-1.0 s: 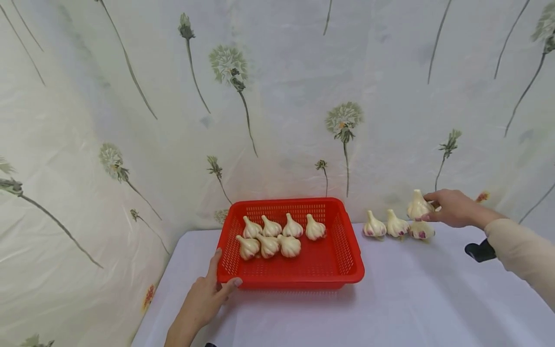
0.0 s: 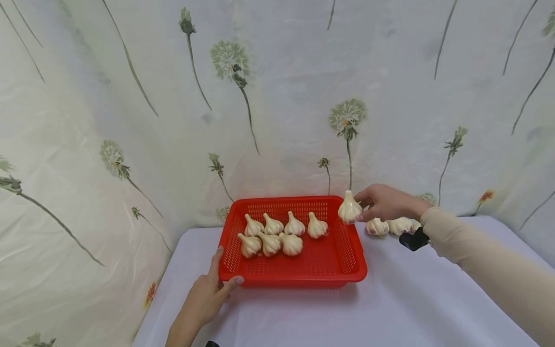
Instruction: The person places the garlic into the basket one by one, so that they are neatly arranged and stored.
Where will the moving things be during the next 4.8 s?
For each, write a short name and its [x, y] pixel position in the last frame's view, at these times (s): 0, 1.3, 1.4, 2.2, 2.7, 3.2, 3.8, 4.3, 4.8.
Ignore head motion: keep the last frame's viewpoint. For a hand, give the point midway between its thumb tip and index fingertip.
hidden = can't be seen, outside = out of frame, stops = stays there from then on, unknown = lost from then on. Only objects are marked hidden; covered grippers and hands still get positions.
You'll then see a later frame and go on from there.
white garlic bulb: [349, 209] [315, 236] stops
right hand: [359, 212] [326, 235] [326, 236] [326, 240] [325, 239] [326, 241] [329, 227] [362, 205] [382, 225]

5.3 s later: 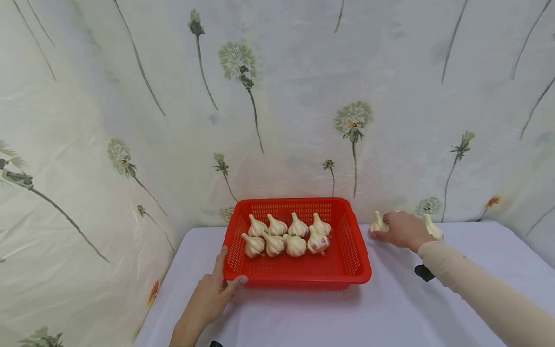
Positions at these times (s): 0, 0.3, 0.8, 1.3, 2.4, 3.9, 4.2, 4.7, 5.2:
white garlic bulb: [378, 227] [374, 226] [372, 226] [373, 230] [369, 202] [271, 240] [266, 248] [260, 255] [262, 263]
right hand: [383, 232] [382, 229] [380, 230] [380, 231] [375, 202] [282, 237] [276, 244] [271, 253] [272, 262]

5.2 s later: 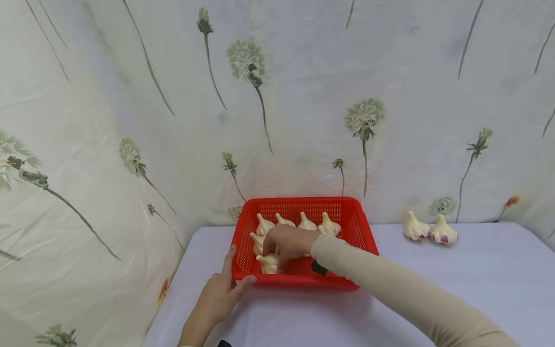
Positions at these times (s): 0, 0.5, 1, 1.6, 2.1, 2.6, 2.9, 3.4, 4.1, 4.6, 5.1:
right hand: [280, 263] [280, 265] [278, 263] [281, 261] [285, 249] [319, 225] [355, 212] [410, 215] [421, 230] stops

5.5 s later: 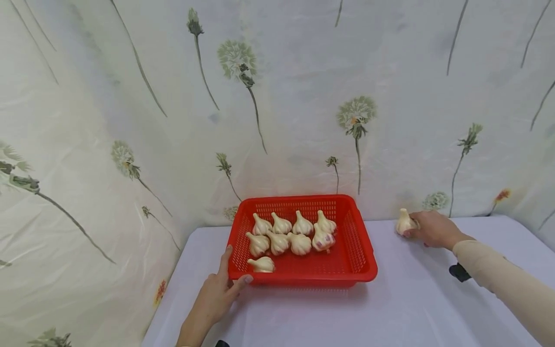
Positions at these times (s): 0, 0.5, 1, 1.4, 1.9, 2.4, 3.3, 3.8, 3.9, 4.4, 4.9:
white garlic bulb: [406, 225] [398, 213] [379, 199] [351, 195] [311, 216] [287, 251] [285, 264] stops
right hand: [413, 227] [403, 217] [384, 205] [359, 201] [322, 217] [298, 244] [297, 261] [296, 262] [296, 262] [297, 261] [303, 246]

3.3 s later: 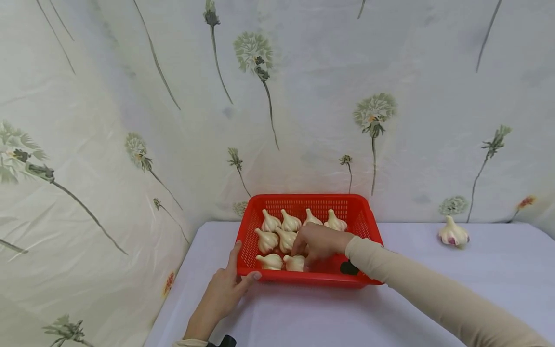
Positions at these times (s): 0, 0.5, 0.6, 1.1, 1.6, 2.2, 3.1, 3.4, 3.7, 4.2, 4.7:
right hand: [306, 260] [305, 261] [306, 261] [306, 260] [314, 246] [389, 228] [461, 232] [462, 236] [458, 234] [456, 236] [451, 233]

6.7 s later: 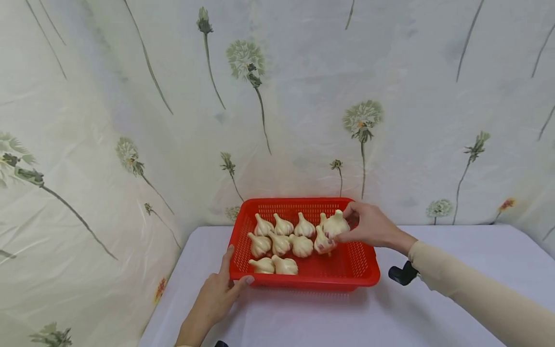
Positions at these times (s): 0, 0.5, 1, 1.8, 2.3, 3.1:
white garlic bulb: [336, 227] [322, 237] [314, 249] [314, 265] stops
right hand: [347, 228] [328, 235] [323, 246] [324, 261] stops

